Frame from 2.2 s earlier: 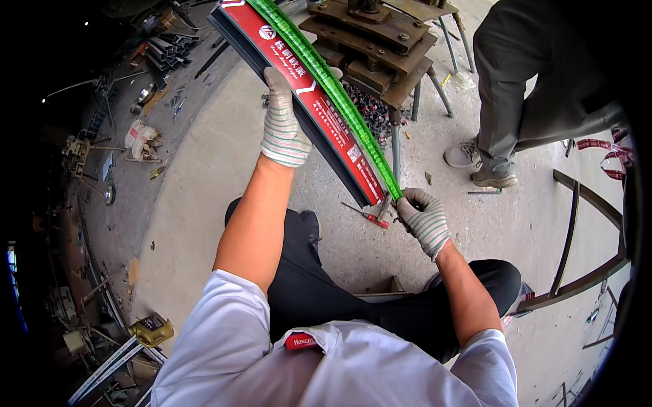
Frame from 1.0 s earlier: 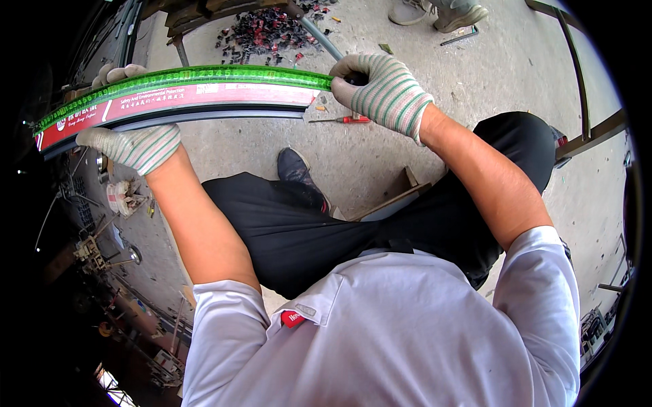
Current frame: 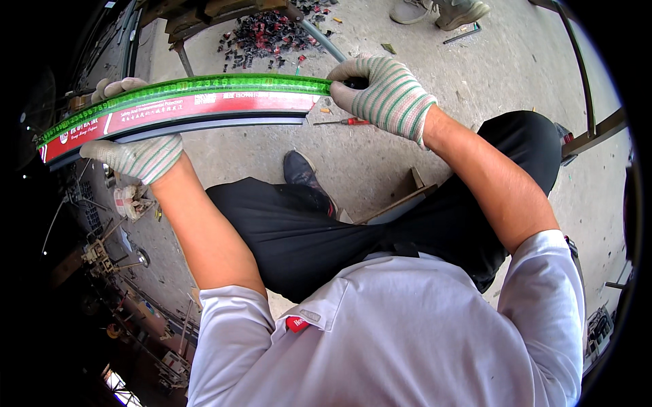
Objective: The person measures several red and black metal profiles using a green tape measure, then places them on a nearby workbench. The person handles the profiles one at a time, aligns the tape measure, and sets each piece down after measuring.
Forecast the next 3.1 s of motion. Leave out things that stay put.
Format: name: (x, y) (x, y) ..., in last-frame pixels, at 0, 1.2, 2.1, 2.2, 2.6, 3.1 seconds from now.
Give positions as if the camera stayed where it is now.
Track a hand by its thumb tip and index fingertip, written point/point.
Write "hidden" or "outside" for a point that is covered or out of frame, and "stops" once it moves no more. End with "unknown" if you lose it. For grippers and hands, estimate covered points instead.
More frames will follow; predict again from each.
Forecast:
left hand: (80, 181)/(100, 91) (79, 185)/(91, 105) (69, 189)/(87, 114) (71, 188)/(88, 115) stops
right hand: (337, 90)/(334, 84) (333, 83)/(332, 77) (341, 73)/(340, 68) stops

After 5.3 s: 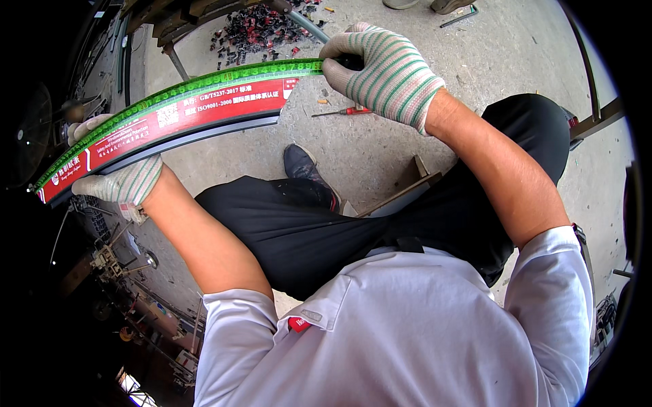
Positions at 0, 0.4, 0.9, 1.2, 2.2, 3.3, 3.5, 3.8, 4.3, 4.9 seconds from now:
green tape measure: (188, 86) (190, 86) (189, 87) (189, 87) (185, 89) (188, 90) (187, 91) (187, 91) (182, 94) (167, 104)
red and black metal profile: (153, 122) (154, 121) (153, 123) (153, 123) (155, 123) (155, 125) (154, 127) (153, 126) (153, 128) (138, 138)
black metal profile: (158, 143) (159, 143) (158, 144) (158, 144) (160, 145) (159, 146) (158, 148) (158, 148) (159, 149) (143, 158)
right hand: (330, 64)/(329, 60) (330, 63)/(330, 59) (328, 63)/(329, 59) (328, 64)/(329, 60) (330, 67)/(331, 59) (328, 67)/(328, 58) (326, 67)/(326, 60) (327, 68)/(327, 60) (327, 69)/(329, 62) (336, 75)/(335, 73)

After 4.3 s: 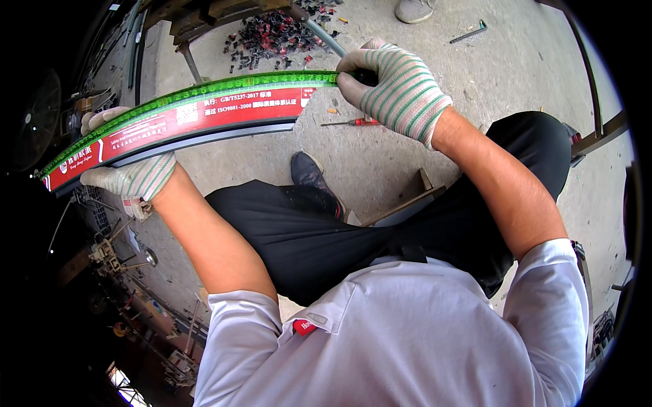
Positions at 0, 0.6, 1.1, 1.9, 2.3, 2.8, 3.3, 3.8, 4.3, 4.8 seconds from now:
green tape measure: (204, 90) (186, 99) (181, 94) (174, 74) (171, 81) (175, 111) (156, 105) (162, 102) (162, 101) (170, 112)
red and black metal profile: (171, 121) (156, 129) (147, 129) (117, 155) (119, 160) (152, 144) (159, 139) (123, 144) (121, 148) (135, 149)
black metal profile: (175, 142) (159, 149) (151, 151) (128, 169) (128, 171) (159, 160) (165, 158) (132, 163) (130, 167) (140, 166)
left hand: (77, 206)/(87, 125) (84, 188)/(98, 118) (86, 181)/(101, 115) (84, 194)/(98, 124) (89, 203)/(94, 135) (97, 198)/(110, 134) (94, 199)/(105, 145) (80, 191)/(93, 136) (78, 194)/(100, 133) (78, 200)/(97, 138)
right hand: (346, 78)/(347, 71) (354, 83)/(352, 82) (355, 88)/(354, 83) (354, 97)/(357, 95) (344, 80)/(347, 76) (319, 82)/(322, 78) (322, 63)/(323, 59) (337, 77)/(336, 73) (330, 79)/(331, 78) (324, 87)/(324, 82)

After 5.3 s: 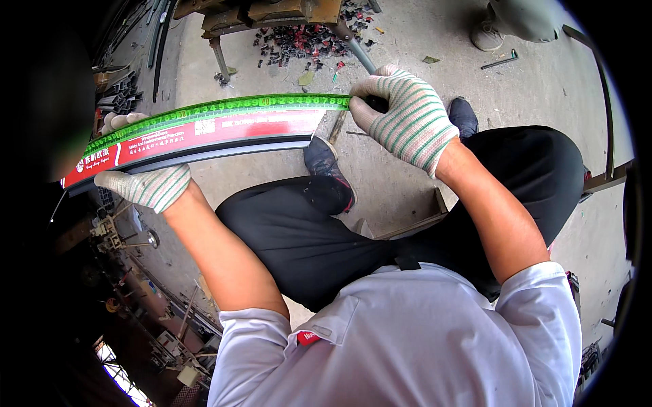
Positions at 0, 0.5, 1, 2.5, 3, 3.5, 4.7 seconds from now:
right hand: (359, 104)/(358, 97) (357, 97)/(358, 89) (355, 97)/(356, 87) stops

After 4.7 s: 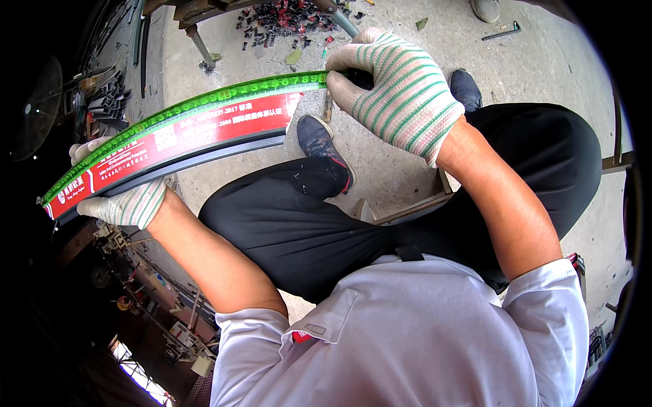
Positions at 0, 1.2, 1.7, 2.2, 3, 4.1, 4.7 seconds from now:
green tape measure: (194, 103) (191, 108) (185, 113) (179, 121) (235, 56) (318, 127) (342, 135)
red and black metal profile: (154, 143) (155, 148) (159, 152) (146, 157) (151, 154) (166, 177) (167, 158)
black metal profile: (160, 168) (162, 171) (166, 174) (154, 179) (162, 171) (169, 194) (171, 174)
left hand: (73, 228)/(76, 155) (76, 224)/(78, 157) (82, 234)/(80, 157) (84, 231)/(82, 157) (92, 233)/(94, 170) (102, 213)/(118, 191) (108, 207)/(121, 175)
right hand: (337, 77)/(337, 65) (336, 81)/(337, 69) (340, 86)/(342, 78) (340, 87)/(339, 84) (367, 81)/(367, 80) (371, 141)/(377, 141) (357, 126)/(363, 119)

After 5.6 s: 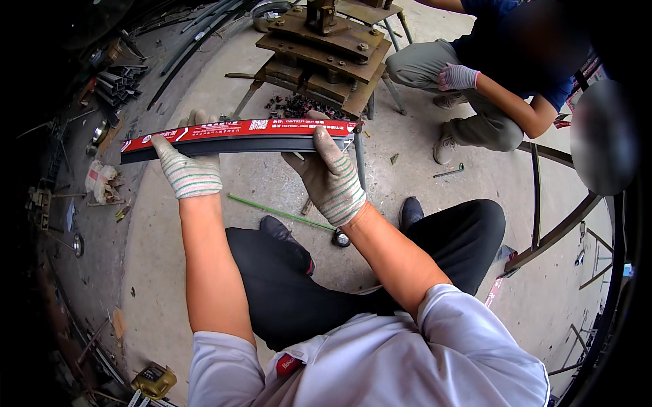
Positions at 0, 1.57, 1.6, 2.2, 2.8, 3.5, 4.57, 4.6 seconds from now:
red and black metal profile: (239, 128) (345, 130) (345, 130) (353, 124) (346, 135) (335, 131) (300, 118) (302, 118)
black metal profile: (239, 146) (352, 134) (352, 134) (361, 131) (349, 153) (343, 150) (382, 162) (384, 169)
left hand: (151, 138)/(184, 121) (215, 122)/(218, 126) (216, 122)/(218, 126) (247, 123)/(248, 128) (320, 164)/(304, 150) (333, 171)/(319, 148) (301, 149)/(290, 132) (299, 149)/(288, 132)
right hand: (323, 128)/(311, 117) (334, 134)/(335, 130) (332, 134)/(333, 130) (340, 130)/(340, 126) (352, 111)/(346, 111) (344, 99)/(335, 99) (366, 120)/(371, 126) (368, 125)/(374, 131)

